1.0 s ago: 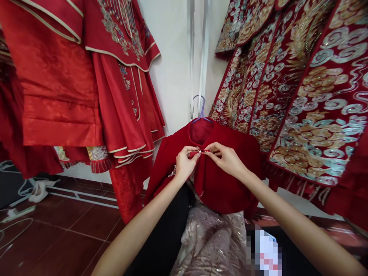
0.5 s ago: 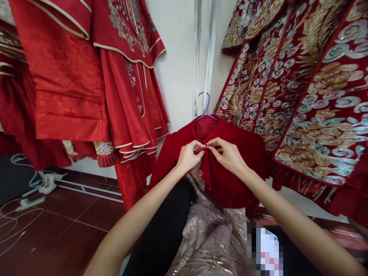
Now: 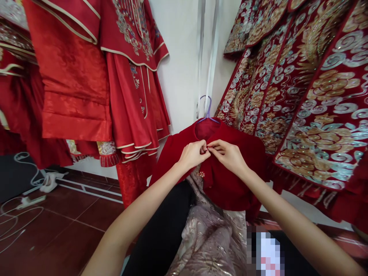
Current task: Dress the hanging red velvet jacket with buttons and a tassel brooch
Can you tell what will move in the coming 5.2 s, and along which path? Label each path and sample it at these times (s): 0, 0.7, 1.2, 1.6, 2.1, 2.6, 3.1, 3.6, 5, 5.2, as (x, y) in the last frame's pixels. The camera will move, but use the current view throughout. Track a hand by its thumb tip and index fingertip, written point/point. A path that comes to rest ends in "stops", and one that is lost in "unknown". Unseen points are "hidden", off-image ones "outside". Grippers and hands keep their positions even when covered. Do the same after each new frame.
left hand: (208, 153)/(206, 152) (208, 154)/(207, 150) (184, 163)/(197, 162) (182, 163)/(194, 163) (177, 167)/(184, 161) (179, 165)/(185, 161) (186, 163)/(185, 159) (187, 162)/(186, 160) (186, 180)/(187, 176) (187, 183)/(186, 178)
right hand: (211, 150)/(209, 147) (209, 158)/(215, 147) (213, 174)/(217, 168) (213, 174)/(214, 164) (202, 179)/(199, 170) (191, 163)/(188, 157) (190, 161)/(188, 159) (191, 161)/(188, 158) (197, 185)/(196, 183) (198, 186)/(196, 186)

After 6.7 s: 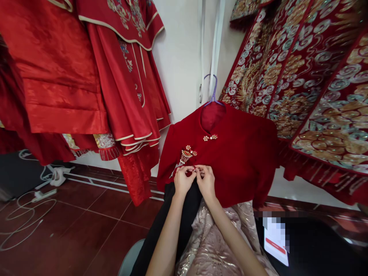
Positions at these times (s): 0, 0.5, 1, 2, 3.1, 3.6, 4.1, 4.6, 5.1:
red velvet jacket: (217, 151) (217, 151) (217, 151) (218, 150) (217, 150) (222, 149) (224, 149) (230, 149) (235, 149)
left hand: (194, 172)/(195, 169) (193, 171)/(194, 169) (193, 172)/(193, 170) (193, 171)/(192, 171) (187, 162)/(192, 161) (191, 152)/(192, 151) (195, 147)/(197, 150) (212, 139)/(212, 137) (215, 138)/(213, 138)
right hand: (198, 168)/(196, 166) (197, 168)/(195, 167) (197, 170)/(196, 168) (201, 172)/(199, 169) (198, 177)/(204, 174) (205, 173)/(213, 172) (202, 174)/(210, 173) (222, 184)/(229, 182) (235, 180)/(231, 173)

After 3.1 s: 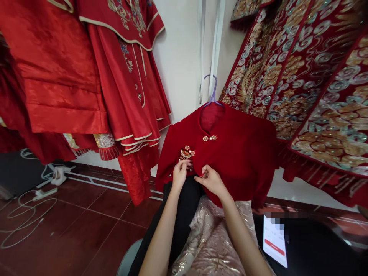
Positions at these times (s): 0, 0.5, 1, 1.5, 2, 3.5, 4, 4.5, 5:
red velvet jacket: (216, 151) (221, 150) (223, 150) (228, 150) (234, 150) (220, 125) (177, 171) stops
pink and gold sleeveless dress: (215, 232) (215, 232) (215, 232) (215, 232) (215, 232) (224, 194) (225, 195) (224, 198) (224, 202)
left hand: (187, 162)/(191, 162) (191, 152)/(192, 151) (195, 147)/(197, 150) (212, 140)/(211, 138) (215, 139)/(213, 139) unknown
right hand: (197, 177)/(203, 174) (204, 173)/(212, 173) (201, 174)/(209, 174) (221, 185)/(228, 183) (234, 181)/(230, 174) (255, 116)/(259, 126) (245, 125)/(259, 119) unknown

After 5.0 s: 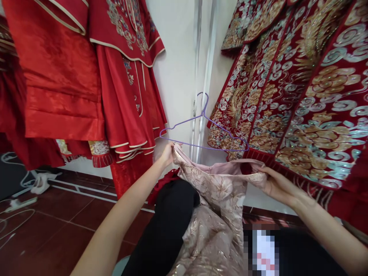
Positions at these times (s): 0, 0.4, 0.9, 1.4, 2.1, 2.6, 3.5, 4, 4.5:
red velvet jacket: (167, 182) (167, 182) (167, 182) (167, 182) (167, 182) (167, 182) (172, 176) (170, 177) (202, 153)
pink and gold sleeveless dress: (215, 213) (216, 217) (215, 216) (215, 211) (213, 207) (214, 207) (213, 202) stops
left hand: (176, 145)/(180, 146) (176, 141)/(174, 145) (178, 143)/(178, 148) (165, 143)/(165, 142) (167, 135)/(165, 136) (166, 134)/(164, 134) (176, 157)/(176, 160) (177, 167)/(175, 168) (173, 147)/(171, 148)
right hand: (256, 168)/(253, 169) (266, 161)/(262, 159) (239, 135)/(237, 139) (236, 134)/(238, 135) stops

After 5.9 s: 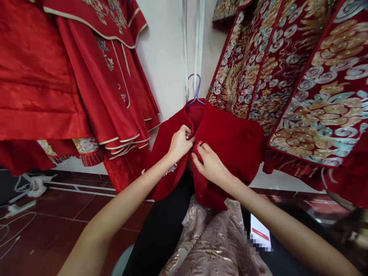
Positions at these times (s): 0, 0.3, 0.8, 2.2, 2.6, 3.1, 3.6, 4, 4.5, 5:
left hand: (194, 140)/(193, 136) (194, 142)/(193, 136) (198, 137)/(197, 135) (198, 137)/(200, 138) (202, 138)/(202, 137) (194, 139)/(202, 144) (185, 156)/(176, 153) (183, 157)/(179, 154) (180, 156)/(177, 152) (180, 155)/(179, 152)
right hand: (194, 155)/(193, 154) (205, 150)/(208, 142) (205, 138)/(204, 135) (203, 137)/(209, 131) (201, 147)/(207, 134) (216, 160)/(223, 153) (196, 165)/(197, 161) (186, 154)/(183, 151) (185, 153)/(180, 151) (183, 153)/(181, 151)

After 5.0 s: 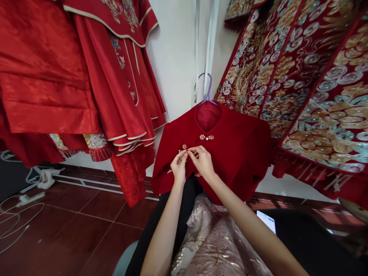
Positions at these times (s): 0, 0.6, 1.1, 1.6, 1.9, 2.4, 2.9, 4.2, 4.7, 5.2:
left hand: (187, 154)/(185, 151) (187, 154)/(187, 151) (179, 164)/(181, 161) (185, 176)/(185, 170) (188, 177)/(189, 174) (189, 174)/(190, 171) (189, 173)/(190, 169) (192, 174)/(192, 172) (188, 173)/(187, 165) (189, 174)/(190, 170)
right hand: (190, 152)/(187, 150) (190, 151)/(188, 150) (204, 173)/(205, 170) (198, 174)/(200, 172) (199, 174)/(202, 172) (195, 173)/(192, 167) (195, 171)/(193, 165) (196, 172)/(193, 168) (197, 170)/(197, 167) (207, 163)/(205, 163)

